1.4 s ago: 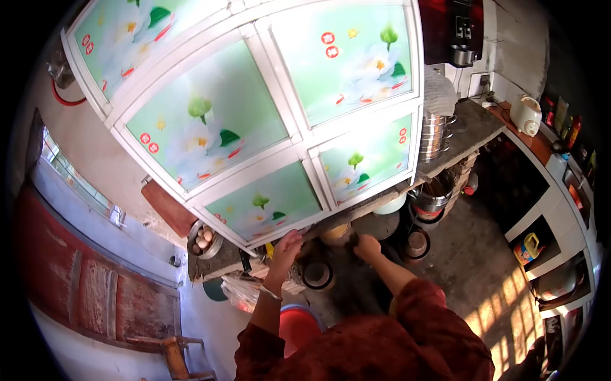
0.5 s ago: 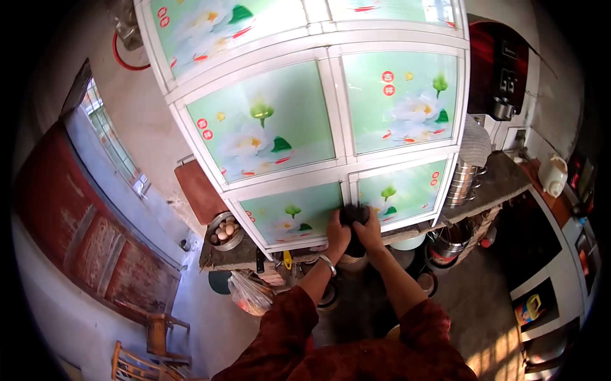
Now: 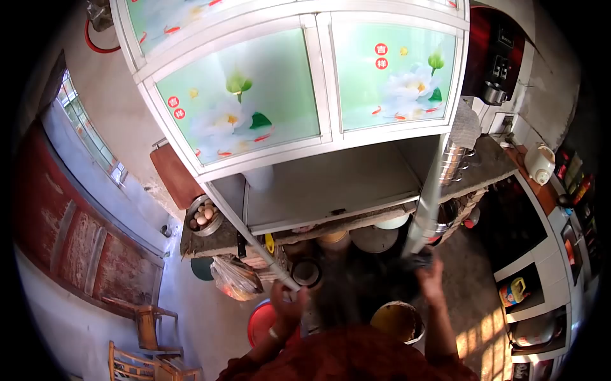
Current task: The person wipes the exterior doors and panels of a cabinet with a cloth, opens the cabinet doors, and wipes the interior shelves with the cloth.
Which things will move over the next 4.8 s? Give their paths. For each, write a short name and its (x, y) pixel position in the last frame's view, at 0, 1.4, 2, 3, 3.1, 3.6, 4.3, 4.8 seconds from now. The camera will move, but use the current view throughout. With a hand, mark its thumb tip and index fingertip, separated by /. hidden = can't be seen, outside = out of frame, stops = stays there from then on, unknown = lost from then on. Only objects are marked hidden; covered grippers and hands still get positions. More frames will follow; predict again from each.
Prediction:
dark gray cloth: (416, 261) (420, 293) (361, 208) (489, 247) (497, 245) (422, 185) (206, 173) (300, 148)
small lotus-print cabinet door: (246, 233) (202, 252) stops
small lotus-print cabinet door: (428, 198) (450, 212) stops
large lotus-print cabinet door: (239, 99) (236, 100) (128, 191) (128, 174) (128, 174) (126, 177) (123, 181) (126, 183)
large lotus-print cabinet door: (395, 76) (395, 76) (395, 76) (512, 119) (513, 120) (513, 112) stops
left hand: (302, 288)/(290, 282) (330, 134)/(316, 122) (128, 284)/(131, 276) (123, 251)/(96, 259) (122, 251)/(96, 258) (124, 256)/(94, 255) (131, 259)/(94, 257) (131, 257)/(95, 257)
right hand: (418, 267)/(423, 252) (424, 290)/(428, 283) (365, 207)/(356, 177) (505, 247)/(513, 219) (511, 246)/(521, 219) (444, 170)/(449, 152) (211, 176)/(206, 158) (309, 156)/(300, 139)

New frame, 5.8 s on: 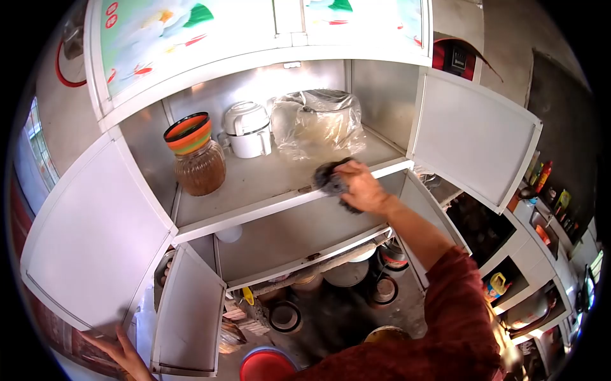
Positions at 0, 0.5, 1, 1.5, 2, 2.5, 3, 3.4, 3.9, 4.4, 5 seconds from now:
dark gray cloth: (331, 179) (360, 165) (366, 150) (368, 142) (274, 175) (282, 173) (233, 194) (246, 171) (245, 162) (252, 168) (251, 166)
ribbed glass jar topped with a striped bowl: (197, 159) (197, 159) (197, 159) (197, 159) (197, 159) (197, 159) (197, 159) (197, 159) (198, 159) (197, 153) (198, 142)
left hand: (110, 325)/(80, 328) (112, 328)/(80, 330) (115, 352)/(89, 353) (224, 258)/(207, 233) (210, 203)/(188, 187) (213, 208)/(187, 189) (215, 207)/(189, 187) (222, 208)/(191, 188) (213, 181)/(173, 164) (205, 172)/(176, 159) (198, 163)/(176, 156)
right hand: (344, 197)/(339, 174) (358, 171)/(369, 169) (362, 149)/(365, 146) (355, 140)/(360, 137) (277, 187)/(273, 184) (297, 181)/(281, 176) (254, 192)/(239, 191) (244, 178)/(235, 172) (238, 171)/(240, 170) (254, 174)/(249, 173) (254, 174)/(245, 167)

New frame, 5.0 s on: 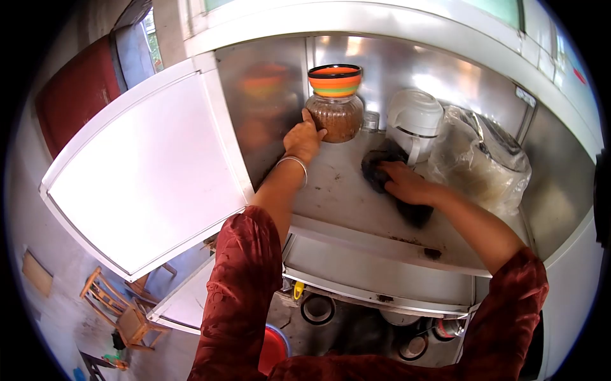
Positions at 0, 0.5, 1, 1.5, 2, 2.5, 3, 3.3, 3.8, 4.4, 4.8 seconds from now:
dark gray cloth: (387, 173) (327, 168) (352, 182) (358, 172) (386, 208) (318, 202) (396, 189) (352, 184) (337, 211) (367, 214) (450, 227)
left hand: (325, 134)/(301, 112) (284, 181)/(282, 157) (292, 216)/(285, 198) (294, 217)/(287, 198) (292, 218)/(286, 196) (290, 216)/(283, 189) stops
right hand: (386, 186)/(378, 169) (309, 173)/(305, 167) (365, 196)/(346, 179) (373, 189)/(356, 169) (420, 223)/(396, 214) (331, 211)/(310, 203) (405, 199)/(385, 183) (361, 194)/(344, 178) (374, 223)/(349, 215) (401, 223)/(379, 218) (469, 233)/(451, 229)

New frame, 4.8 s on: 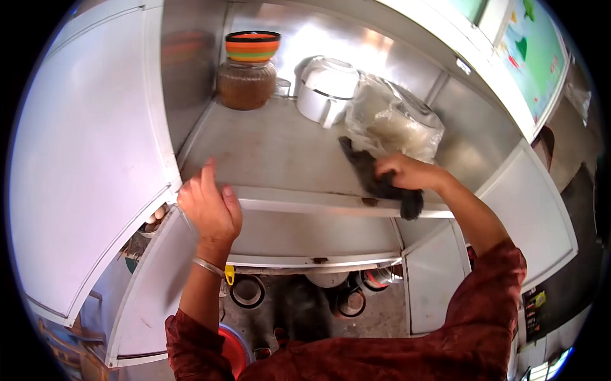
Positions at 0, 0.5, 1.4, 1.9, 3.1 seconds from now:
dark gray cloth: (377, 178) (356, 183) (291, 136) (244, 149) (426, 339)
left hand: (224, 187)/(205, 157) (223, 188)/(205, 155) (226, 189)/(210, 155) (226, 189)/(210, 156) (243, 211)/(227, 187)
right hand: (397, 181)/(379, 179) (370, 187)/(350, 180) (278, 148)/(275, 129) (265, 174)/(243, 155) (452, 336)/(443, 321)

